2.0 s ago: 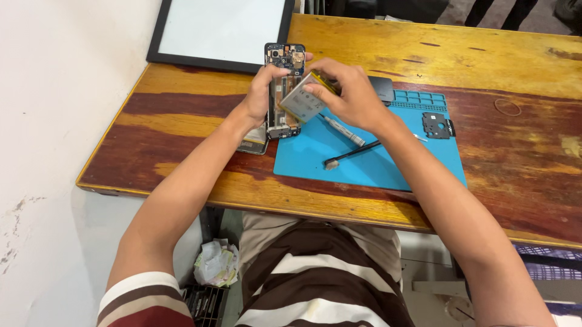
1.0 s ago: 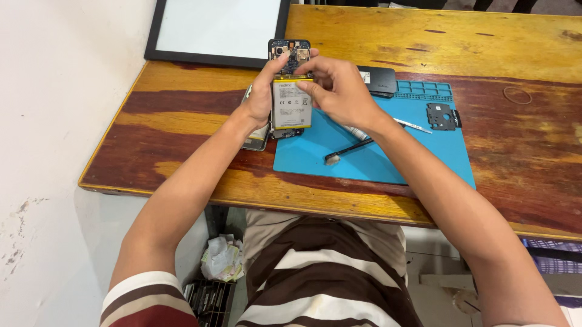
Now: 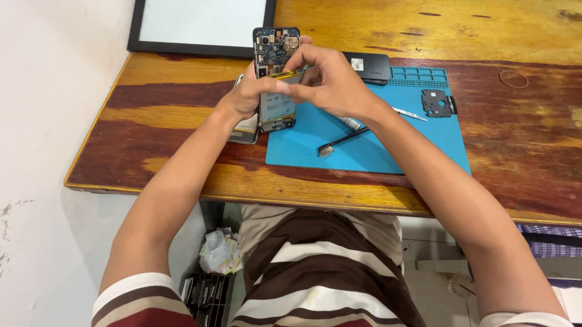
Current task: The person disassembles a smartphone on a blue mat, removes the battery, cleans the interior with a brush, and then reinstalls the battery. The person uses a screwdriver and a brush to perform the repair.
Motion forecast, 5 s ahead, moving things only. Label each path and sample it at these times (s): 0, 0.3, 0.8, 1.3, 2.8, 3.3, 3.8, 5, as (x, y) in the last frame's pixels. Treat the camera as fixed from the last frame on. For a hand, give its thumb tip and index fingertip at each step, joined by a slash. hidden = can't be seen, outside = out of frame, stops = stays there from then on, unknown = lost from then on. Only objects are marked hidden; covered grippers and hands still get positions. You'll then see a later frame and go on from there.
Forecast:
white phone battery with yellow edges: (278, 97) (281, 89) (289, 86) (292, 87) (283, 96) (279, 97) (283, 94) (289, 94)
left hand: (280, 87)/(298, 52) (251, 34)/(294, 51) (256, 36)/(303, 52) (286, 65)/(294, 59) (300, 82)/(305, 71) (292, 74)/(297, 76) (263, 44)/(298, 57) (249, 35)/(301, 46)
right hand: (284, 88)/(291, 78) (290, 75)/(297, 67) (304, 65)/(305, 62) (309, 67)/(304, 63) (295, 74)/(295, 67) (296, 80)/(295, 71) (289, 90)/(294, 65) (293, 83)/(293, 82)

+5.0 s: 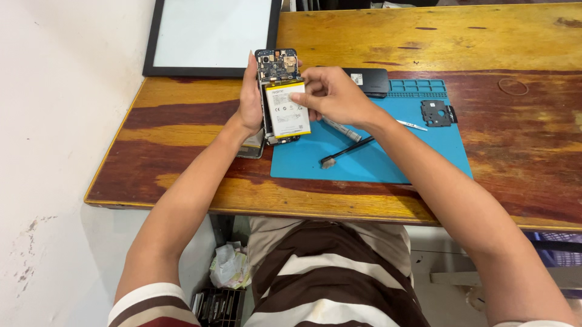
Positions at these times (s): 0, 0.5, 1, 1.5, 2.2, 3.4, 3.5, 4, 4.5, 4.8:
opened smartphone with exposed circuit board: (279, 96) (279, 97) (281, 95) (281, 86) (282, 88) (278, 85) (280, 83) stops
white phone battery with yellow edges: (288, 109) (293, 110) (316, 107) (311, 132) (311, 132) (304, 106) (311, 85) (307, 86) (289, 97) (288, 98)
left hand: (249, 56)/(300, 63) (247, 55)/(298, 62) (247, 59)/(297, 63) (254, 61)/(293, 58) (282, 62)/(296, 57) (271, 63)/(283, 82) (269, 73)/(294, 76) (273, 71)/(299, 71) (289, 66)/(301, 68) (296, 75)/(304, 57)
right hand: (293, 98)/(293, 97) (294, 96)/(297, 100) (305, 82)/(299, 94) (290, 97)/(293, 90) (285, 98)/(280, 101) (302, 92)/(291, 78) (313, 67)/(309, 54) (308, 70)/(317, 57) (292, 83)/(302, 74) (302, 91)/(298, 71)

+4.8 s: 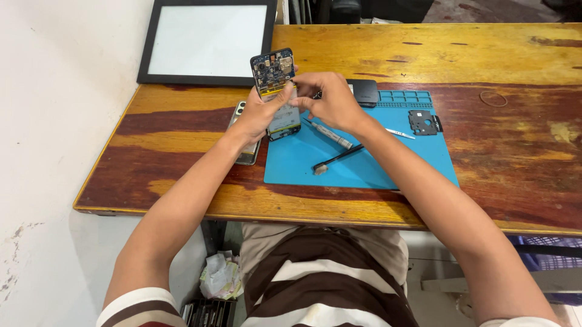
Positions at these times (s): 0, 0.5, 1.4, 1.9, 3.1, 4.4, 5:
opened smartphone with exposed circuit board: (277, 94) (279, 92) (281, 91) (277, 94) (287, 98) stops
left hand: (289, 87)/(296, 70) (289, 97)/(295, 73) (286, 92)/(295, 77) (288, 89)/(293, 76) (301, 98)/(304, 94) stops
right hand: (294, 101)/(290, 82) (294, 94)/(297, 92) (277, 124)/(292, 75) (284, 116)/(283, 93) (306, 89)/(299, 78) (309, 75)/(308, 86) (306, 79)/(311, 86)

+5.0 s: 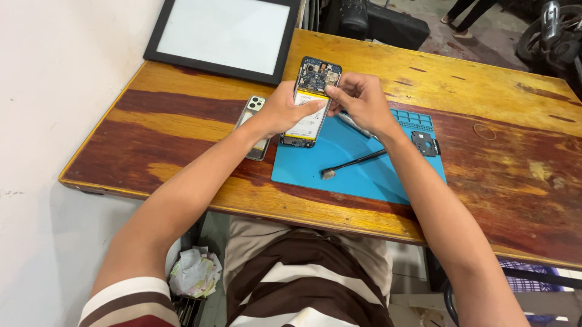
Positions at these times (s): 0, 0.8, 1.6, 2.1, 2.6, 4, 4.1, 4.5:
opened smartphone with exposed circuit board: (310, 103) (312, 105) (323, 110) (325, 111) (325, 113) (301, 146) stops
white phone battery with yellow edges: (306, 115) (308, 117) (318, 123) (319, 126) (320, 128) (296, 148) (296, 147) (296, 152)
black-handled cleaning brush: (355, 162) (355, 162) (355, 162) (355, 162) (355, 162) (314, 160) (312, 159) (386, 120)
left hand: (322, 105)/(326, 99) (325, 108)/(329, 103) (334, 111)/(333, 110) (336, 111)/(335, 107) (334, 113)/(336, 109) (322, 125)/(309, 125) (320, 126)/(310, 125) (323, 135)/(317, 129)
right hand: (329, 87)/(331, 95) (325, 92)/(335, 99) (326, 93)/(331, 88) (325, 94)/(331, 85) (332, 83)/(340, 94) (323, 164)/(329, 157) (323, 161)/(328, 155) (388, 122)/(389, 122)

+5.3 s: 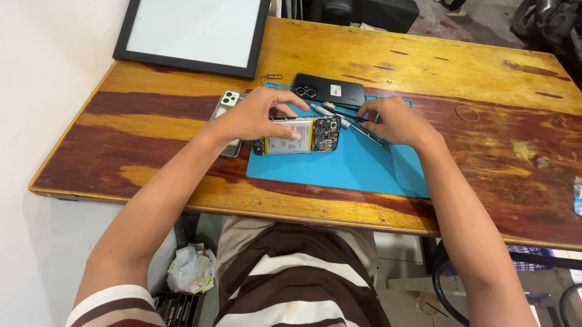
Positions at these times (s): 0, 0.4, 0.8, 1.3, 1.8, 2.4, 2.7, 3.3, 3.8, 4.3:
opened smartphone with exposed circuit board: (297, 135) (302, 142) (304, 151) (304, 141) (307, 130) (307, 129) (308, 132) (308, 135) stops
white phone battery with yellow edges: (290, 136) (295, 144) (297, 151) (295, 140) (297, 128) (297, 127) (296, 131) (298, 135) stops
left hand: (294, 140)/(306, 112) (289, 150)/(314, 127) (281, 156)/(312, 145) (289, 146)/(311, 134) (296, 124)/(312, 107) (296, 124)/(305, 107) (301, 128)/(303, 113) (293, 147)/(296, 130) (293, 144)/(302, 132) (294, 145)/(302, 133)
right hand: (365, 126)/(360, 116) (359, 129)/(358, 118) (355, 133)/(357, 119) (353, 133)/(357, 118) (353, 132)/(357, 117) (353, 132)/(358, 117) (354, 132)/(358, 117) (364, 118)/(365, 112) (343, 121)/(345, 116) (362, 124)/(362, 117)

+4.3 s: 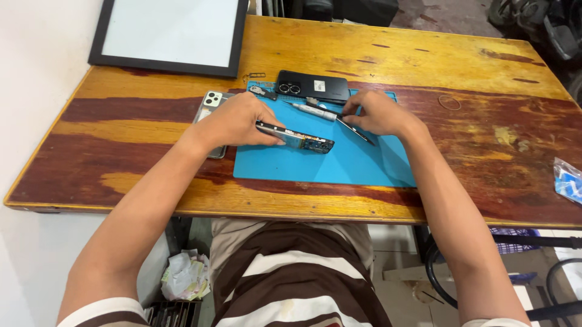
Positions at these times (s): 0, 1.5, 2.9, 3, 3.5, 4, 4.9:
black-handled cleaning brush: (336, 113) (327, 132) (427, 84) (419, 83) (347, 104) (326, 104) (342, 109)
left hand: (279, 144)/(286, 132) (287, 149)/(291, 134) (289, 145)/(275, 138) (288, 144)/(275, 136) (289, 139)/(284, 131) (286, 140)/(274, 130) (287, 138)/(275, 132)
right hand: (346, 121)/(345, 113) (333, 130)/(345, 143) (418, 58)/(393, 70) (414, 63)/(399, 69) (335, 94)/(342, 107) (325, 115)/(341, 105) (357, 98)/(372, 108)

